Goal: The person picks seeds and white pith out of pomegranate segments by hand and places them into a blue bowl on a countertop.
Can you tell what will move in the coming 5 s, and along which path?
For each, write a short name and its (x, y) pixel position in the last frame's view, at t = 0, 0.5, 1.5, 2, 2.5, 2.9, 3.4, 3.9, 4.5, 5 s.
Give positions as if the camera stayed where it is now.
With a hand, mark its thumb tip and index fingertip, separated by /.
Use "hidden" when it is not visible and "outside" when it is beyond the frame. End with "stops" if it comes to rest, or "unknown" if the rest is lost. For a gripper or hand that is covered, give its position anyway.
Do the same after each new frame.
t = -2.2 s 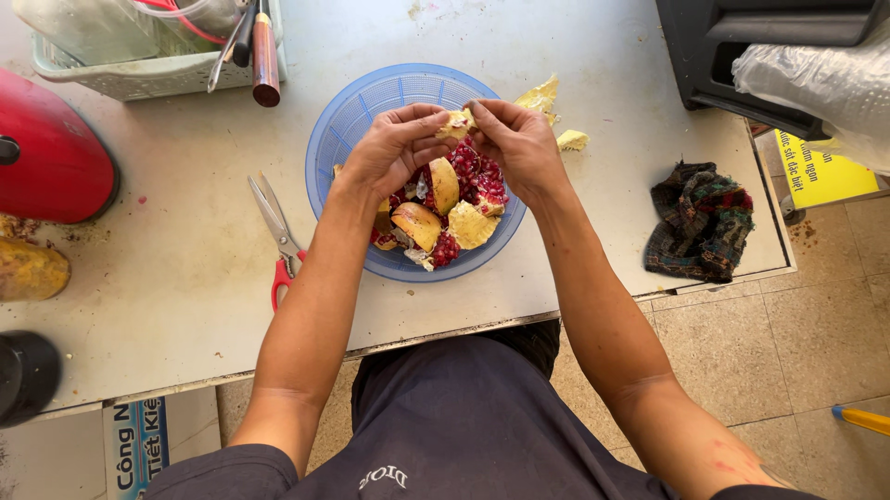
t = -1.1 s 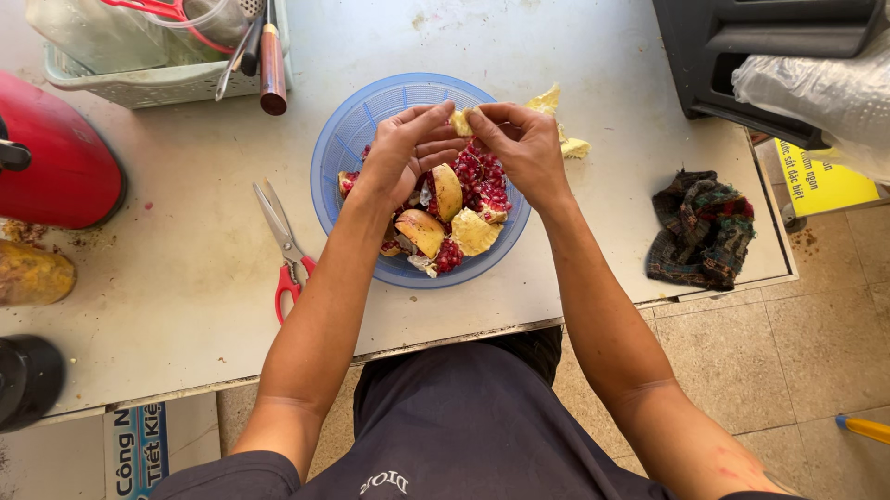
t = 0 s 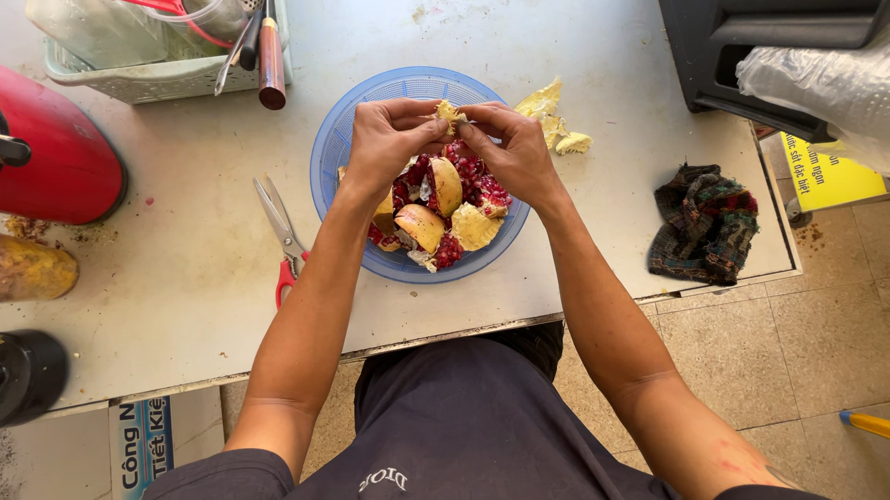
small yellow pith piece: (448, 115) (452, 102) (580, 112) stops
pomegranate segment with red seeds: hidden hidden (427, 126) (428, 118) (428, 113) (434, 128) (426, 118) (417, 123) (434, 112) (428, 106)
left hand: (443, 119)/(443, 101) (447, 107)/(445, 88) (404, 81)/(405, 73) (402, 107)/(401, 101) (439, 126)/(426, 77) (437, 140)/(433, 98) (444, 124)/(432, 92) (447, 142)/(438, 96) (454, 136)/(422, 62) (437, 115)/(422, 78)
right hand: (462, 129)/(456, 111) (492, 125)/(485, 92) (420, 118)/(441, 128) (442, 108)/(443, 81) (441, 103)/(438, 96) (445, 101)/(444, 110) (454, 100)/(446, 101) (566, 92)/(563, 85) (458, 108)/(451, 99) (452, 117)/(452, 106)

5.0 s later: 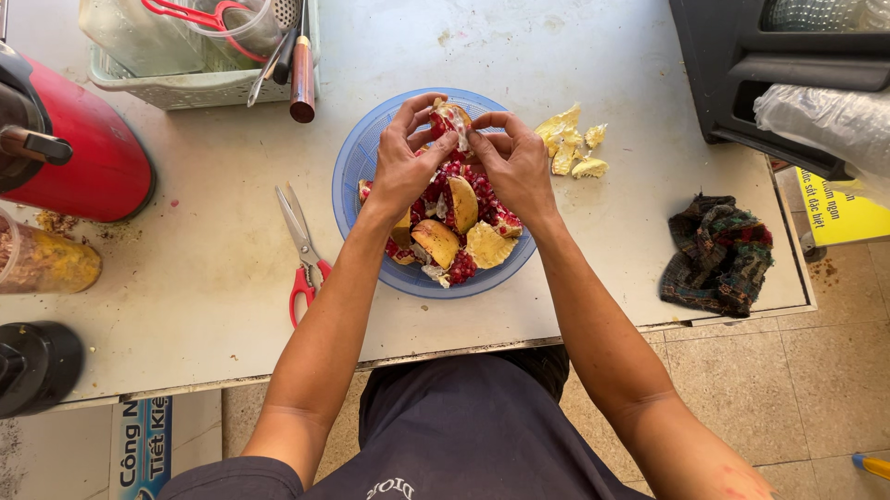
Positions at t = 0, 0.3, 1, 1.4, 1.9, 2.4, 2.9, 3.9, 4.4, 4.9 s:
pomegranate segment with red seeds: (448, 125) (442, 124) (435, 123) (439, 127) (447, 146) (432, 139) (427, 139) stops
left hand: (456, 134)/(442, 97) (452, 137)/(443, 96) (410, 85)/(425, 115) (412, 89)/(425, 118) (440, 101)/(450, 129) (438, 95)/(438, 126) (432, 91)/(435, 126) stops
right hand: (470, 136)/(470, 125) (479, 135)/(476, 122) (447, 126)/(442, 117) (454, 117)/(451, 130) (473, 130)/(459, 139) (454, 146)/(454, 124) (460, 141)/(455, 125) (464, 144)/(463, 123) (463, 146)/(463, 126) (476, 154)/(467, 120)

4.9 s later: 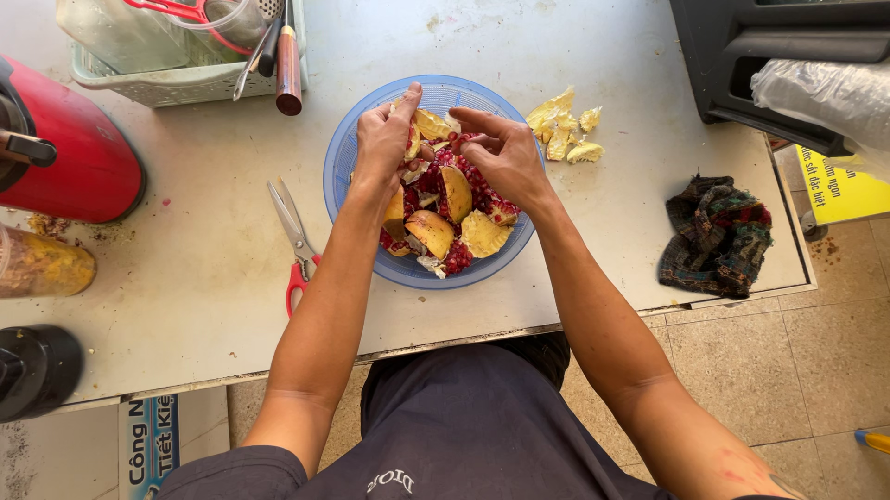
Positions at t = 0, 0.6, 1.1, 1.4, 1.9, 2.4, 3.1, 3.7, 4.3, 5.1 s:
pomegranate segment with red seeds: (413, 132) (413, 131) (443, 143) (433, 138) (443, 137) (446, 127) (435, 121) (450, 124) (446, 127) (440, 127)
yellow pomegranate membrane strip: (434, 125) (435, 125) (471, 125) (553, 110) (554, 138) stops
yellow pomegranate rind piece: hidden hidden hidden hidden hidden (470, 116) (530, 104) (569, 114) stops
left hand: (416, 84)/(422, 117) (417, 81)/(421, 112) (450, 89)/(460, 133) (423, 85)/(466, 110) (440, 116)/(441, 64) (462, 129)/(450, 108) (458, 111)/(454, 122) (447, 128)/(453, 114) (445, 128)/(451, 114) (436, 123)/(447, 121)
right hand: (467, 143)/(456, 109) (465, 142)/(455, 105) (482, 121)/(485, 117) (565, 91)/(571, 84) (463, 131)/(456, 110) (474, 121)/(469, 95) (551, 110)/(550, 93) (470, 114)/(466, 101) (467, 120)/(464, 121) (474, 115)/(463, 122)

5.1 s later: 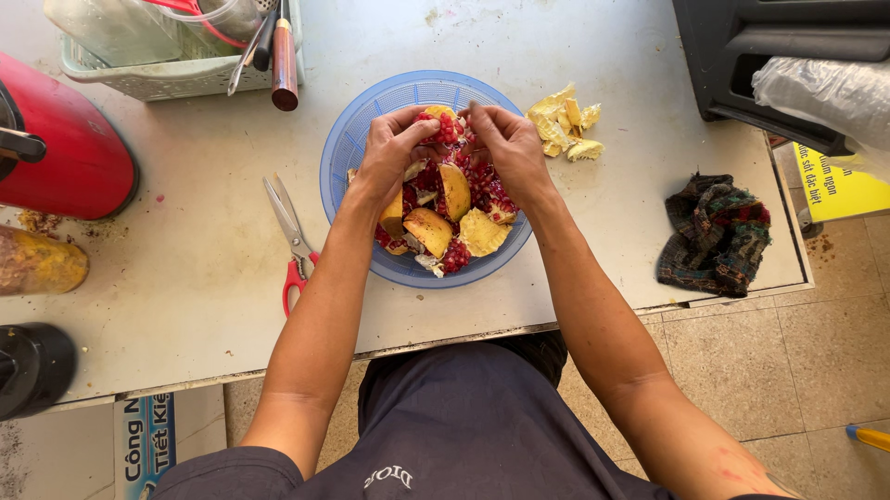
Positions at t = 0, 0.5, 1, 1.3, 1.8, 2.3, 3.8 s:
pomegranate segment with red seeds: (439, 125) (430, 116) (430, 117) (431, 118) (435, 119) (462, 119) (470, 120)
left hand: (435, 121)/(446, 119) (425, 114)/(435, 106) (424, 113)/(435, 105) (426, 114)/(437, 104) (428, 115)/(439, 104) (450, 108)/(463, 107) (468, 129)/(476, 109)
right hand: (473, 114)/(462, 120) (474, 118)/(465, 104) (512, 134)/(510, 126) (498, 173)/(508, 163) (510, 125)/(515, 130) (494, 139)/(487, 124) (481, 108)/(475, 108)

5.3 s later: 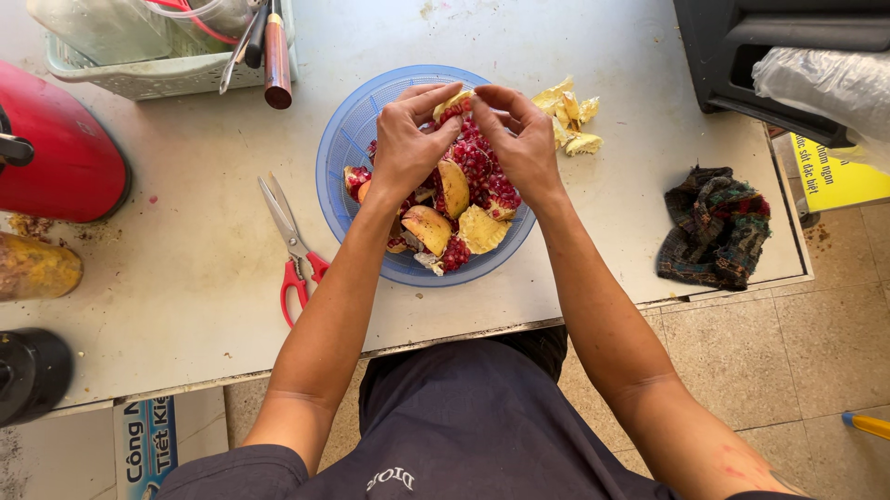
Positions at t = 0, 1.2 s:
left hand: (458, 117)/(459, 84) (443, 102)/(443, 82)

